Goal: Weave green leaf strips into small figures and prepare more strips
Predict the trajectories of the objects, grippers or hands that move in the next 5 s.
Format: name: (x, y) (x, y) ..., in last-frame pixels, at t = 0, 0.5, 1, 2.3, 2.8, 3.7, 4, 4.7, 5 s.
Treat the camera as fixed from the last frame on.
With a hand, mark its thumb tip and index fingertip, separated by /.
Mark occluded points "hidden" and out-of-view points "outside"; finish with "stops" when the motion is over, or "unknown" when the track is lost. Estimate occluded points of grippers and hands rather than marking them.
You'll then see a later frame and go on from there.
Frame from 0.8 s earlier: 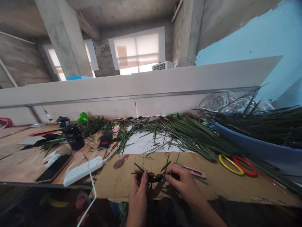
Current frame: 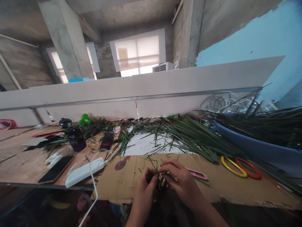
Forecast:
left hand: (159, 174)/(157, 177) (166, 178)/(162, 178) (164, 176)/(160, 180) (161, 178)/(158, 178) (160, 176)/(158, 177) (159, 180)/(158, 179) (156, 180)/(162, 176) (157, 178)/(161, 176) (153, 179)/(155, 181)
right hand: (164, 173)/(159, 175) (162, 169)/(157, 167) (164, 167)/(161, 150) (163, 178)/(163, 182) (164, 177)/(163, 181) (163, 181)/(160, 175) (163, 183)/(161, 174) (164, 176)/(164, 177) (167, 177)/(166, 178)

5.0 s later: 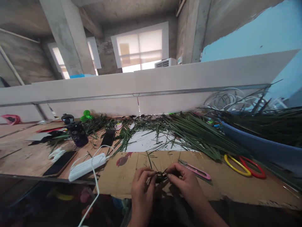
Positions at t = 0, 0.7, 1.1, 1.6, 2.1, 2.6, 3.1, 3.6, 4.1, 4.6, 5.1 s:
woven green leaf figure: (160, 177) (158, 176) (157, 175) (157, 175) (158, 174) (172, 182) (172, 179) (175, 181) (174, 177) stops
left hand: (155, 175)/(157, 177) (149, 172)/(150, 178) (147, 171)/(148, 177) (145, 171)/(146, 178) (152, 174)/(152, 176) (168, 199)/(171, 195) (169, 174)/(170, 175) (174, 177)/(169, 173) (174, 177)/(173, 174) (169, 172)/(172, 171) (175, 173)/(173, 173)
right hand: (169, 174)/(167, 175) (172, 168)/(175, 174) (173, 167)/(175, 172) (174, 168)/(177, 173) (182, 166)/(182, 157) (175, 176)/(174, 177) (176, 178)/(176, 181) (180, 174)/(180, 176) (177, 180)/(178, 175) (179, 180)/(177, 173) (179, 179)/(179, 173)

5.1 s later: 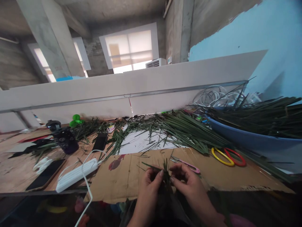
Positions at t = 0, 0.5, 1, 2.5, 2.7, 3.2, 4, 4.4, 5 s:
woven green leaf figure: (166, 176) (166, 176) (166, 174) (165, 171) stops

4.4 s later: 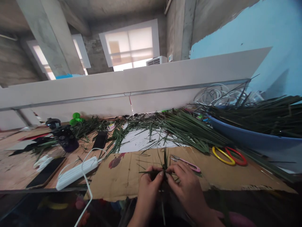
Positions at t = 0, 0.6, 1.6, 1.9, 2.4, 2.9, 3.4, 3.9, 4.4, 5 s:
woven green leaf figure: (165, 169) (165, 168) (164, 170) (163, 170) (161, 172) (157, 177) (157, 175) (154, 174) (154, 171) (153, 171)
left hand: (165, 172)/(163, 172) (165, 170)/(162, 172) (162, 170)/(160, 172) (161, 170)/(159, 170) (156, 168)/(152, 164) (150, 178)/(150, 169) (152, 174)/(156, 173) (154, 170)/(148, 168) (152, 172)/(157, 167) (155, 168)/(158, 177)
right hand: (170, 173)/(168, 175) (169, 171)/(169, 169) (170, 168)/(170, 171) (170, 168)/(170, 171) (169, 167)/(166, 167) (172, 171)/(168, 172) (160, 167)/(158, 170) (158, 171)/(157, 171) (159, 171)/(156, 174) (155, 166)/(155, 166)

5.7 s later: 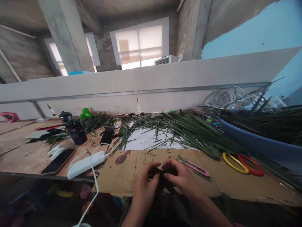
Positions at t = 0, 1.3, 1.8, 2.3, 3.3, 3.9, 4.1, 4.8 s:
woven green leaf figure: (161, 173) (162, 172) (162, 173) (163, 170) (163, 172) (165, 170) stops
left hand: (159, 174)/(161, 166) (152, 172)/(155, 175) (149, 172)/(151, 179) (153, 169)/(152, 172) (160, 163)/(158, 165) (165, 169)/(168, 169) (168, 172)/(170, 171) (165, 168)/(165, 170)
right hand: (165, 175)/(165, 171) (172, 167)/(171, 167) (175, 167)/(174, 168) (176, 169)/(174, 170) (175, 168)/(171, 169) (169, 164)/(164, 165) (169, 164)/(163, 165) (170, 167)/(169, 172)

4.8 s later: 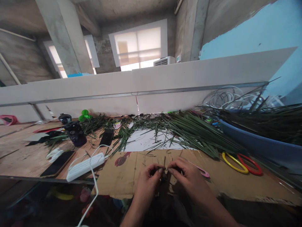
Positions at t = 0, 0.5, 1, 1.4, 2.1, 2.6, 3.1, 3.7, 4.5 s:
left hand: (165, 169)/(165, 171) (164, 175)/(163, 173) (162, 176)/(165, 174) (160, 174)/(165, 173) (161, 174)/(165, 176) (161, 174)/(162, 180) (159, 176)/(161, 181) (158, 176)/(160, 181) (162, 179)/(163, 183)
right hand: (170, 168)/(169, 173) (169, 176)/(170, 182) (168, 177)/(167, 178) (167, 176)/(168, 178) (169, 173)/(170, 172) (175, 171)/(177, 169) (179, 173)/(180, 173) (181, 179)/(177, 177) (172, 173)/(174, 178)

